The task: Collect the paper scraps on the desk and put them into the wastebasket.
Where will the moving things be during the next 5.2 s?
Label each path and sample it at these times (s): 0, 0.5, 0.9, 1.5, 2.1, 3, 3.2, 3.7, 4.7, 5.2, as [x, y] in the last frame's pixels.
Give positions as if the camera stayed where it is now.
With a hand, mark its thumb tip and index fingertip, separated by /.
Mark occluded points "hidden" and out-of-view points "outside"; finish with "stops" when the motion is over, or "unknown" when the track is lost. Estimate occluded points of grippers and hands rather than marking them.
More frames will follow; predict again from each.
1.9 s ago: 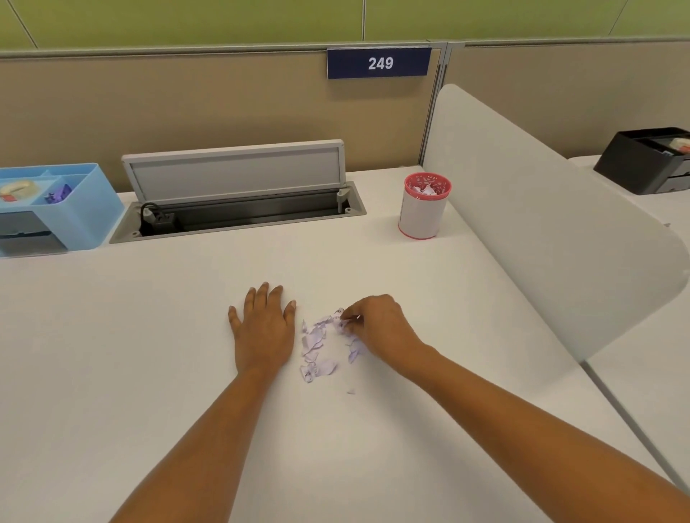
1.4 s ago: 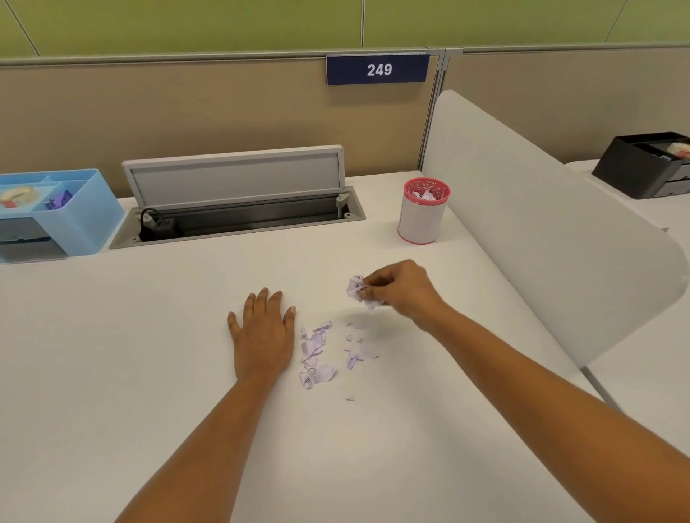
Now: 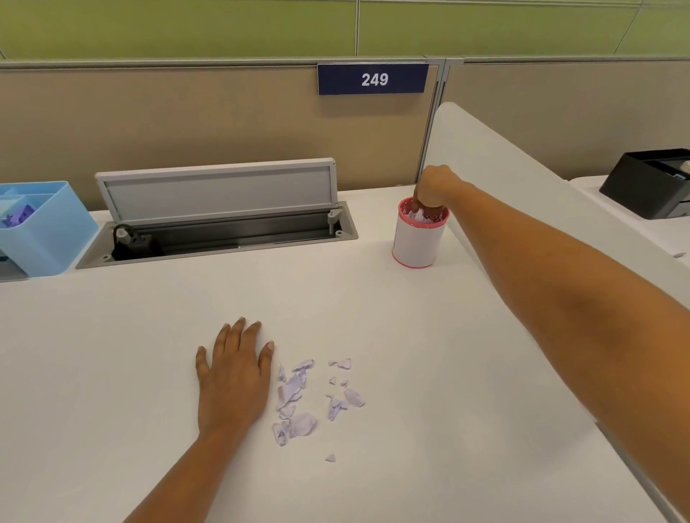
bunch of lilac paper scraps: [344, 401] [344, 401] [344, 401] [291, 417] [364, 375] [422, 208] hidden hidden hidden hidden
small pile of lilac paper scraps: [293, 393] [293, 393] [293, 393] [293, 393] [293, 393] [293, 393] [293, 393] [308, 401] [342, 421] [357, 406]
left hand: [265, 343]/[254, 321] [263, 341]/[252, 318] [262, 342]/[253, 321] [262, 341]/[254, 320] [263, 342]/[254, 320] [262, 344]/[253, 323] [262, 343]/[252, 321] [237, 348]/[245, 334] [156, 431]/[165, 406] [248, 423]/[233, 387]
right hand: [419, 194]/[428, 193] [427, 196]/[406, 197] [334, 368]/[324, 356] [312, 439]/[277, 419] [368, 374]/[356, 369] [423, 194]/[422, 191] [415, 203]/[405, 199] [262, 395]/[265, 363] [243, 519]/[250, 426] [349, 468]/[388, 423]

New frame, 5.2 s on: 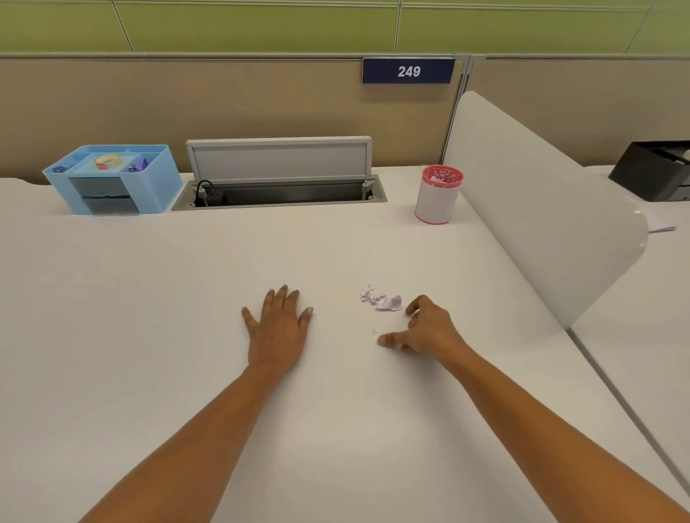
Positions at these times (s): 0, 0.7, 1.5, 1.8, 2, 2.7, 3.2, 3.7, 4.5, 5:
small pile of lilac paper scraps: [383, 301] [372, 287] [385, 295] [414, 243] [437, 196] [437, 175] hidden hidden hidden hidden
tiny lilac paper scrap: hidden hidden [354, 323] [354, 323] [354, 323] [354, 323] [354, 323] [368, 320] [416, 277] hidden
left hand: [305, 306]/[293, 287] [322, 299]/[310, 282] [322, 297]/[311, 282] [331, 276]/[325, 264] [334, 270]/[326, 258] stops
right hand: [375, 337]/[405, 317] [369, 289]/[375, 266] [399, 294]/[384, 295] [418, 246]/[412, 236] [436, 198]/[433, 190] [443, 163]/[436, 159] [368, 299]/[376, 275] [386, 320]/[363, 313] [420, 278]/[416, 272] [441, 172]/[443, 169]

